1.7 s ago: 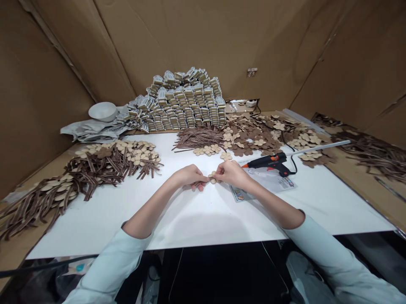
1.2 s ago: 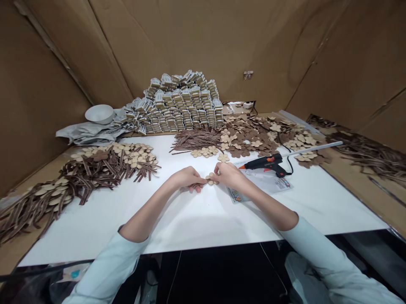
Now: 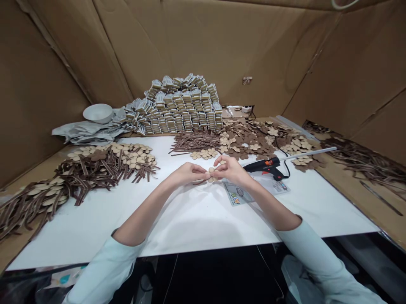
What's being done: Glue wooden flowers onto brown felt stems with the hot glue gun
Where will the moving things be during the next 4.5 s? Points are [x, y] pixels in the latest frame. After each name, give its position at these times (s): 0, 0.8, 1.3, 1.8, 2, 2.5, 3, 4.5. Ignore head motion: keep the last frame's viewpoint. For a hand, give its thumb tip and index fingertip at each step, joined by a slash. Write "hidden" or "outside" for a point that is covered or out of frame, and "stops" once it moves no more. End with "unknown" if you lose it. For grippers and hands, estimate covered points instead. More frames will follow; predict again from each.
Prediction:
tan wooden flower with brown stem: [211, 175] [212, 174] [212, 174] [211, 177] [211, 179] [204, 172] [140, 156] hidden
left hand: [211, 178]/[209, 180] [212, 177]/[210, 178] [209, 186]/[209, 183] [207, 176]/[207, 174] [213, 176]/[213, 176] [205, 168]/[204, 169] [139, 144]/[136, 144] [188, 149]/[192, 148]
right hand: [210, 175]/[216, 167] [211, 175]/[214, 165] [213, 176]/[220, 162] [212, 178]/[218, 166] [212, 180]/[216, 168] [209, 185]/[208, 155] [215, 179]/[212, 175] [215, 174]/[208, 175]

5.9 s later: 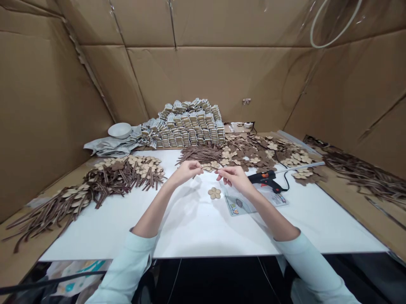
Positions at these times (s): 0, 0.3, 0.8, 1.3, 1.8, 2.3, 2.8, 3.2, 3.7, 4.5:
brown felt stem: [210, 170] [213, 173] [216, 176] [212, 179] [211, 180] [210, 181] [212, 181] [208, 178] [212, 179] [218, 186]
left hand: [202, 171]/[202, 171] [212, 173]/[215, 174] [218, 180]/[219, 175] [216, 174]/[216, 171] [215, 172]/[214, 170] [217, 176]/[217, 174] [217, 172]/[215, 175] [214, 170]/[211, 172] [218, 174]/[216, 175] [221, 178]/[220, 176]
right hand: [218, 172]/[215, 177] [216, 175]/[216, 181] [219, 169]/[220, 173] [215, 180]/[215, 177] [216, 178]/[214, 179] [216, 181]/[215, 182] [214, 184]/[213, 185] [214, 190]/[212, 182] [217, 177]/[216, 173] [218, 180]/[218, 174]

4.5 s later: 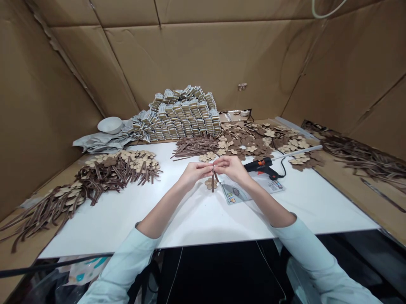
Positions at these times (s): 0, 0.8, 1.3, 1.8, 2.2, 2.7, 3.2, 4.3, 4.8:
brown felt stem: [214, 177] [210, 174] [210, 175] [216, 178] [214, 180] [213, 184] [208, 182] [188, 193] [199, 196]
black and orange hot glue gun: [261, 165] [261, 165] [261, 165] [261, 165] [261, 165] [261, 165] [261, 165] [242, 162] [235, 160]
left hand: [217, 169]/[215, 166] [211, 165]/[210, 167] [212, 166]/[212, 168] [215, 169]/[217, 169] [217, 173]/[215, 170] [219, 178]/[209, 164] [215, 171]/[213, 174] [200, 189]/[199, 191] [201, 201]/[203, 204]
right hand: [214, 170]/[213, 165] [213, 178]/[212, 168] [213, 180]/[211, 173] [211, 167]/[211, 168] [210, 168]/[211, 167] [211, 174]/[213, 177] [216, 161]/[215, 167] unknown

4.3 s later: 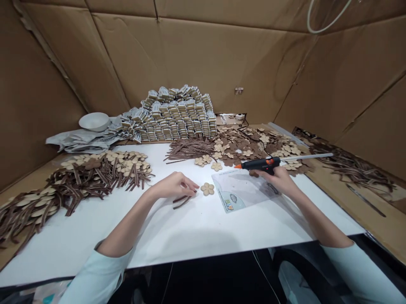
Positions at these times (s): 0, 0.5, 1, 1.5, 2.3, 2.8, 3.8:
brown felt stem: [183, 200] [194, 203] [196, 205] stops
black and orange hot glue gun: [239, 167] [231, 165] [229, 171] stops
left hand: [196, 196]/[195, 198] [197, 208]/[199, 212] stops

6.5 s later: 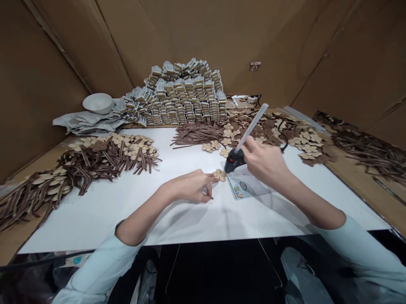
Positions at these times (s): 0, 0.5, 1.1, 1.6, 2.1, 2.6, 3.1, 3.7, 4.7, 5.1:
brown felt stem: [207, 194] [207, 196] [207, 184] [207, 187] [208, 188] [208, 188] [208, 188] [208, 187] [207, 184] [207, 183]
black and orange hot glue gun: [235, 160] [269, 158] [274, 161] stops
right hand: [253, 153]/[244, 150] [260, 162]/[265, 160] [270, 178]/[277, 170] [214, 174]/[215, 177] [219, 174]/[218, 175] [220, 174]/[219, 178] [218, 174]/[220, 177] [223, 177]/[219, 174] [217, 173]/[214, 171] [215, 172]/[214, 164]

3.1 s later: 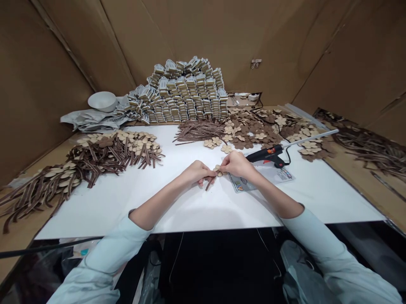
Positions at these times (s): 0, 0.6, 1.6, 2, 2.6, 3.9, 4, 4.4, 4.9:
tan wooden flower: [218, 171] [218, 170] [219, 167] [217, 165] [218, 165] [220, 162] [224, 151] [220, 156] [218, 158]
brown felt stem: [210, 182] [210, 181] [209, 177] [209, 177] [210, 177] [208, 174] [213, 165] [216, 164] [207, 164]
left hand: [218, 174]/[213, 181] [218, 175]/[212, 181] [212, 173]/[209, 176] [210, 172]/[208, 175] [210, 172]/[207, 174] [219, 166]/[215, 166] [217, 163]/[214, 163] [211, 156]/[214, 155] [211, 162]/[216, 159]
right hand: [220, 169]/[221, 172] [225, 172]/[221, 169] [218, 167]/[215, 166] [216, 166]/[215, 158] [219, 163]/[218, 154] [221, 161]/[217, 151] [224, 156]/[221, 145] [221, 158]/[219, 147] [219, 159]/[218, 148]

